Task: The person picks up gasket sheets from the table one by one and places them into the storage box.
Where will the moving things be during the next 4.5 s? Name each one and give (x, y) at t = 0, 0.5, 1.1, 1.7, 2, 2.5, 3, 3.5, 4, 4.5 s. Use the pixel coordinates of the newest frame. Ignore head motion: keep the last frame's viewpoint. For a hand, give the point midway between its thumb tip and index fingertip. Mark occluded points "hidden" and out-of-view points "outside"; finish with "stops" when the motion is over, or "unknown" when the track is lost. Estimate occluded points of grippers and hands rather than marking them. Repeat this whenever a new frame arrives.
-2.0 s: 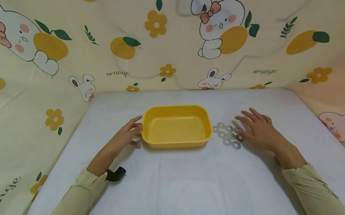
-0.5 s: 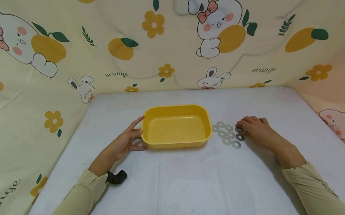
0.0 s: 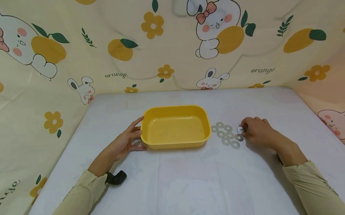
silver metal washer: (240, 130) (242, 127) (242, 127) (234, 121) (230, 121) (225, 120) (217, 119) (202, 119) (197, 120) (197, 133)
right hand: (245, 130) (245, 129) (245, 129) (237, 124) (233, 124) (228, 123) (220, 121) (206, 121) (200, 124) (206, 120)

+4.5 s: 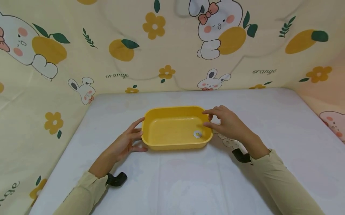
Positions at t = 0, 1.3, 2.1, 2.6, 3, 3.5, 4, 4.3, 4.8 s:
right hand: (207, 121) (225, 125) (225, 128) (225, 128) (224, 129) (224, 129) (225, 127) (227, 125) (227, 122)

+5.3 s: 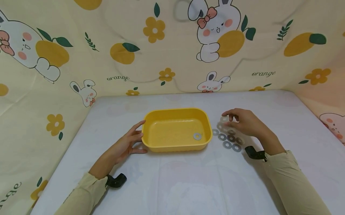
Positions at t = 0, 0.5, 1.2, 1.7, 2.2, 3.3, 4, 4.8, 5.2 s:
silver metal washer: (225, 119) (223, 115) (212, 116) (201, 116) (195, 119) (195, 128) stops
silver metal washer: (215, 132) (215, 132) (215, 132) (215, 132) (215, 132) (215, 132) (215, 131) (218, 127) (219, 126)
right hand: (227, 121) (225, 117) (214, 117) (203, 118) (197, 117) (219, 121) (216, 132) (217, 128) (220, 128)

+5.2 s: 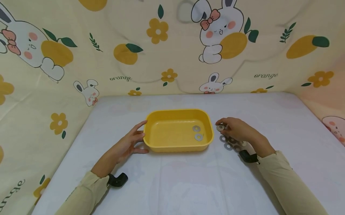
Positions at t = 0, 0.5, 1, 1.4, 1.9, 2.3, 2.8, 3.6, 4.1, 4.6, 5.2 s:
silver metal washer: (220, 127) (221, 128) (221, 128) (221, 128) (221, 125) (220, 123) (221, 121) (214, 115) (205, 111) (191, 111) (184, 113)
right hand: (222, 129) (222, 130) (222, 130) (223, 130) (223, 127) (221, 124) (222, 122) (215, 117) (208, 113) (193, 113) (186, 114)

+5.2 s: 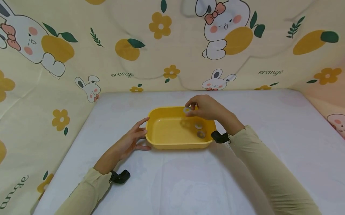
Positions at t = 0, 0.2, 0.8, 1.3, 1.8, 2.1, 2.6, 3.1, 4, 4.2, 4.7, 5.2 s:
silver metal washer: (187, 110) (186, 111) (186, 123) stops
right hand: (189, 112) (189, 113) (194, 114) (211, 112) (229, 121) (236, 126) (238, 132) stops

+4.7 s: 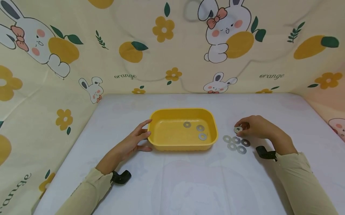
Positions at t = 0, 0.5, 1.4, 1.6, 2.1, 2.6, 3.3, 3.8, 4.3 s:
silver metal washer: (238, 129) (238, 129) (238, 129) (238, 128) (238, 128) (238, 126) (237, 124) (237, 121) (234, 119)
right hand: (238, 132) (239, 131) (239, 131) (239, 131) (239, 131) (239, 129) (238, 126) (238, 123) (235, 121)

